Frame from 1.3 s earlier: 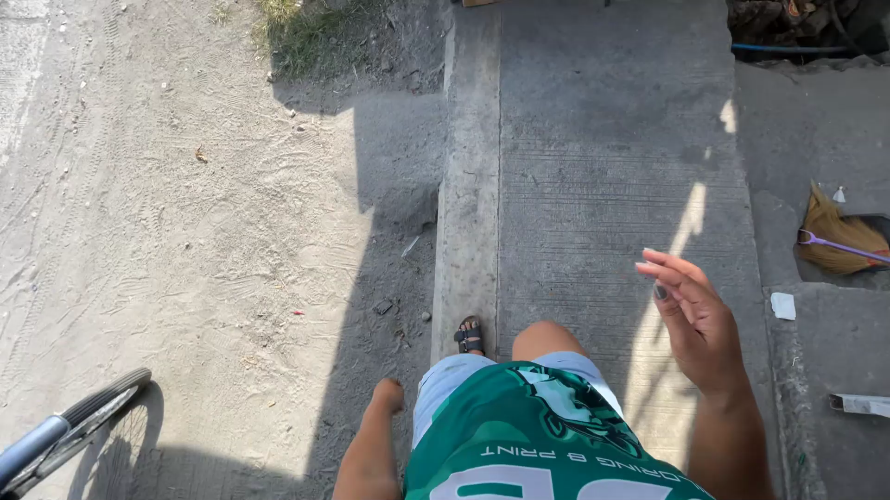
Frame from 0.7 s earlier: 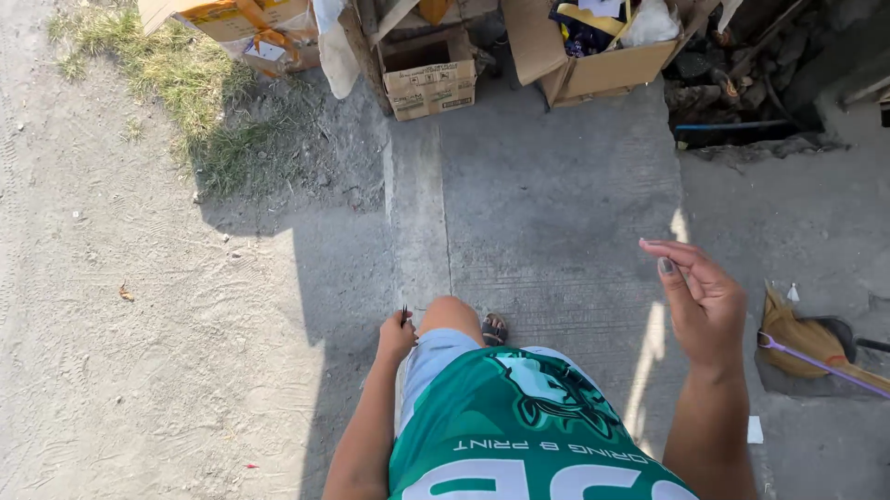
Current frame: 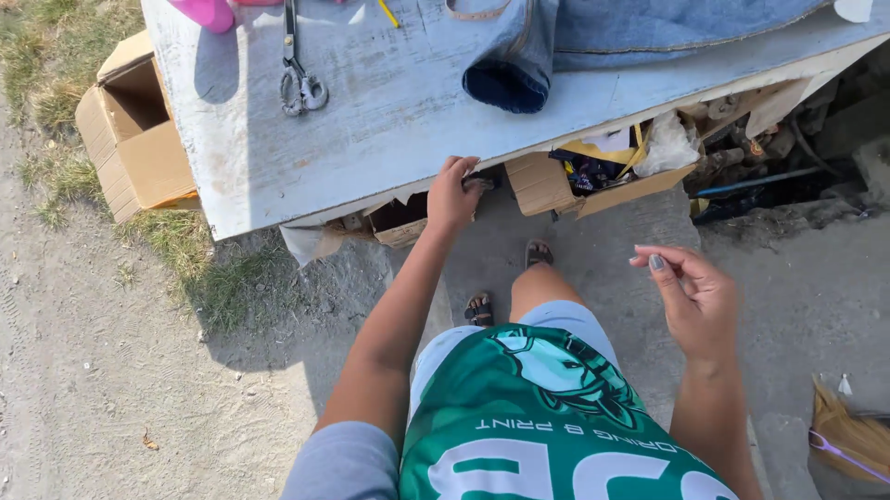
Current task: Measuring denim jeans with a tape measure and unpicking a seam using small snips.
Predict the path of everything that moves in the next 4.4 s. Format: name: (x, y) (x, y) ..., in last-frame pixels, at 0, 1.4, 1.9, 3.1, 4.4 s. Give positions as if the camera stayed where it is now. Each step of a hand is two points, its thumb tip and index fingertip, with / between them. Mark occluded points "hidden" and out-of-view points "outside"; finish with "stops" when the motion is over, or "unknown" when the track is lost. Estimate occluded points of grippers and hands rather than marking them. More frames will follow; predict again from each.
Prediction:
inside-out blue denim jeans: (626, 31) (673, 20) outside outside outside
small black thread snips: (470, 178) (412, 71) (398, 50) stops
left hand: (472, 182)/(477, 164) (428, 71)/(417, 72) (548, 8)/outside (498, 28)/(495, 35) (467, 23)/(462, 24)
right hand: (650, 258)/(636, 254) outside (680, 55)/(680, 67) (568, 81)/(604, 62) (505, 119)/(537, 107)

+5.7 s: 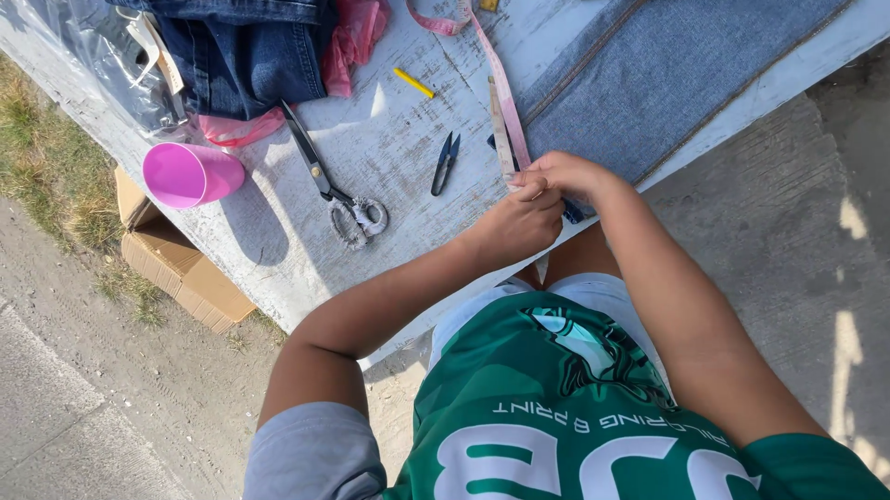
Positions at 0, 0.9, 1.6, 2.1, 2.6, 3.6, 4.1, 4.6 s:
inside-out blue denim jeans: (654, 76) (654, 76) (650, 128) (646, 125) (641, 120) (643, 113) stops
pink and white tape measure: (506, 118) (590, 154) (590, 159) (583, 152) stops
left hand: (546, 213)/(545, 222) (538, 143)/(541, 147) (526, 111)/(515, 104) (512, 96)/(505, 103) (512, 90)/(499, 105) (529, 142)/(539, 142) (476, 113)/(498, 112) (491, 118)/(492, 114)
right hand: (512, 180)/(521, 194) (613, 211)/(600, 215) (604, 236)/(592, 210) (596, 241)/(593, 217) (610, 244)/(594, 220) (603, 203)/(598, 193) (596, 210)/(592, 201) (599, 203)/(596, 202)

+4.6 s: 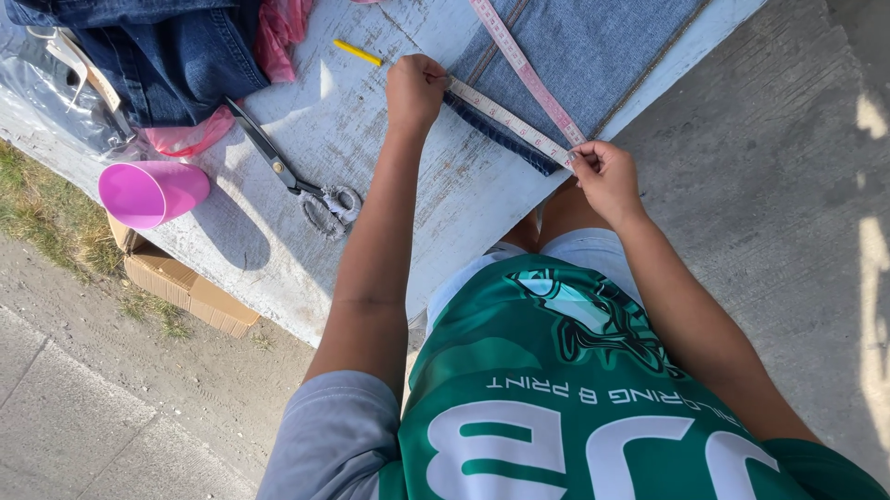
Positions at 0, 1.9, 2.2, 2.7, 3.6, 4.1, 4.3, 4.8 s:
inside-out blue denim jeans: (591, 56) (591, 56) outside outside outside outside outside outside
small black thread snips: hidden (404, 132) (407, 129) (493, 83) outside outside outside outside
pink and white tape measure: (547, 108) outside stops
left hand: (445, 83)/(445, 78) (414, 134)/(397, 139) (425, 137)/(401, 141) (498, 79)/(486, 47) outside outside outside outside

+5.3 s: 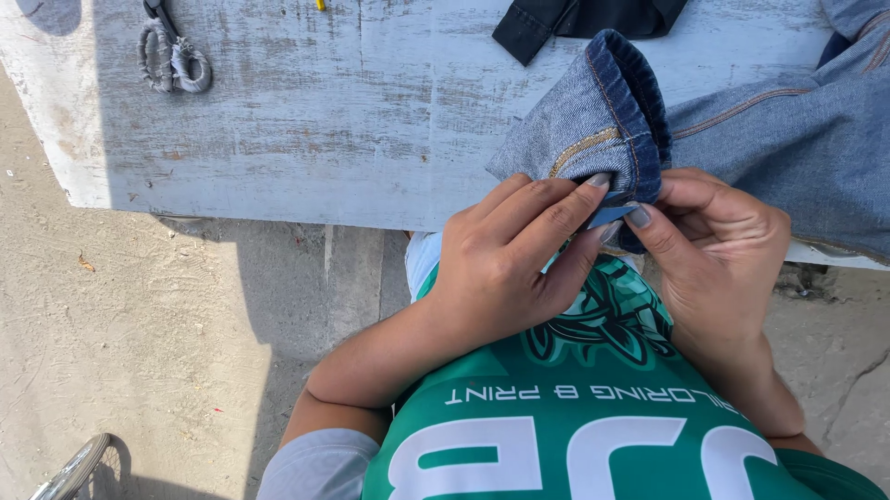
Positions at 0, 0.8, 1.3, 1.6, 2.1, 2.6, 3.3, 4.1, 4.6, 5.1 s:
inside-out blue denim jeans: (772, 146) (831, 141) (837, 137) (835, 134) (843, 137) (851, 127) (859, 128) (871, 117) (861, 115) (859, 116)
small black thread snips: (601, 218) (585, 183) (563, 190) (553, 192) (551, 193) (536, 197) (558, 200) (555, 209) (559, 225) (554, 217)
left hand: (602, 220)/(604, 183) (605, 191)/(617, 163) (564, 207)/(563, 181) (549, 209)/(551, 182) (549, 209)/(546, 189) (554, 201)/(545, 192) (566, 211)/(555, 197) (577, 214)/(568, 204) (581, 228)/(574, 221) (580, 231)/(568, 215)
right hand: (629, 207)/(635, 189) (660, 183)/(654, 173) (638, 160)/(626, 166) (629, 158)/(620, 162) (626, 158)/(621, 161) (611, 179)/(619, 161) (619, 172)/(623, 170) (632, 197)/(650, 185) (632, 216)/(654, 206) (626, 208)/(639, 197)

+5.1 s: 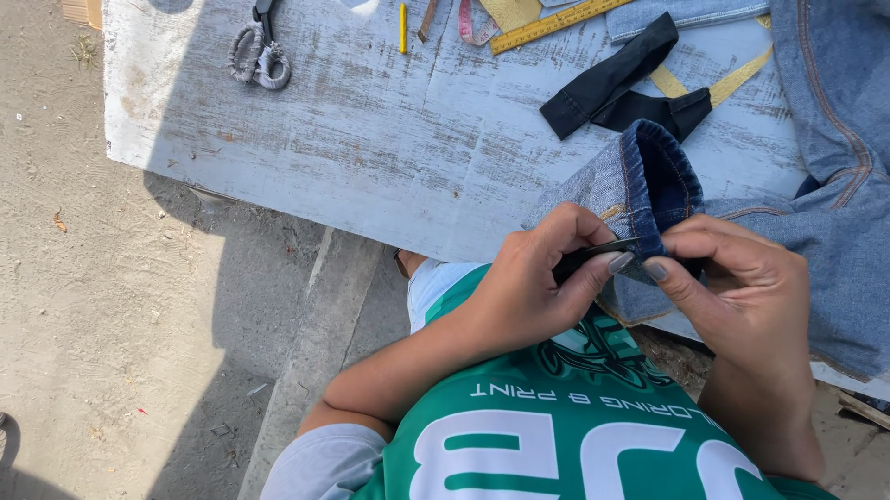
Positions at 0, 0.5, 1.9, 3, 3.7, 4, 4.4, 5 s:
inside-out blue denim jeans: (827, 236) (813, 240) (804, 237) (777, 237) (785, 237) (779, 243) (836, 256) (812, 254)
small black thread snips: (595, 251) (601, 259) (576, 262) (582, 262) (567, 252) (566, 202) (645, 208) (621, 173)
left hand: (615, 267)/(607, 252) (604, 273)/(597, 274) (589, 273)/(574, 276) (590, 273)/(575, 280) (585, 264)/(567, 263) (603, 220)/(579, 192) (663, 227)/(673, 188) (638, 188)/(655, 169)
right hand: (649, 261)/(660, 254) (632, 269)/(644, 261) (621, 281)/(628, 264) (616, 281)/(617, 274) (630, 258)/(633, 214) (614, 239)/(634, 224) (644, 253)/(653, 267) (649, 241)/(635, 263)

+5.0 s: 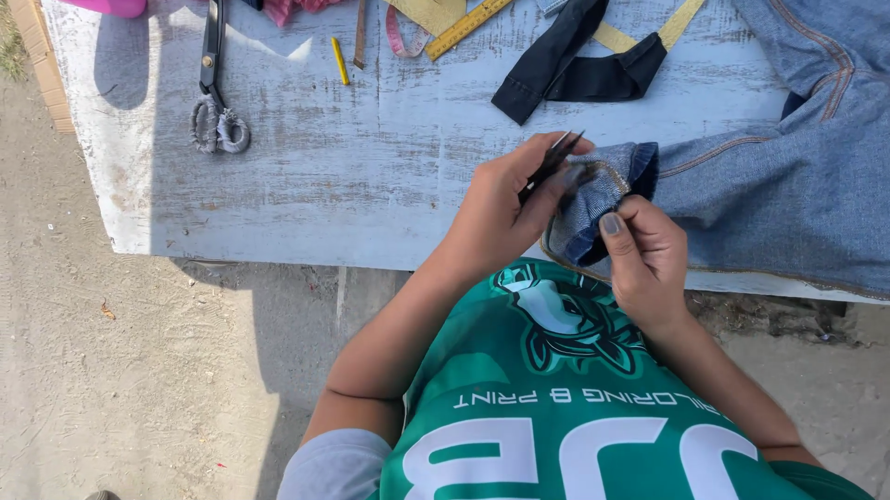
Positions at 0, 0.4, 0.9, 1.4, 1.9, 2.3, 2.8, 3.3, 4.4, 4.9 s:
inside-out blue denim jeans: (772, 194) (737, 194) (723, 202) (722, 200) (718, 198) (715, 196) (719, 199) (715, 209) (724, 211) (738, 208)
small black thread snips: (551, 162) (535, 218) (538, 220) (526, 220) (507, 174) (498, 171) (496, 184) (517, 214) (513, 223) (509, 219)
left hand: (572, 172)/(582, 150) (529, 230)/(536, 199) (536, 229)/(534, 210) (537, 214)/(535, 211) (546, 178)/(529, 168) (512, 165)/(508, 173) (514, 187)/(496, 162) (520, 219)/(513, 209) (521, 218)/(515, 215) (533, 204)/(525, 214)
right hand: (615, 214)/(607, 239) (571, 200)/(568, 217) (570, 206)/(574, 233) (562, 204)/(560, 220) (540, 194)/(535, 213) (535, 189)/(530, 211) (540, 192)/(543, 223) stops

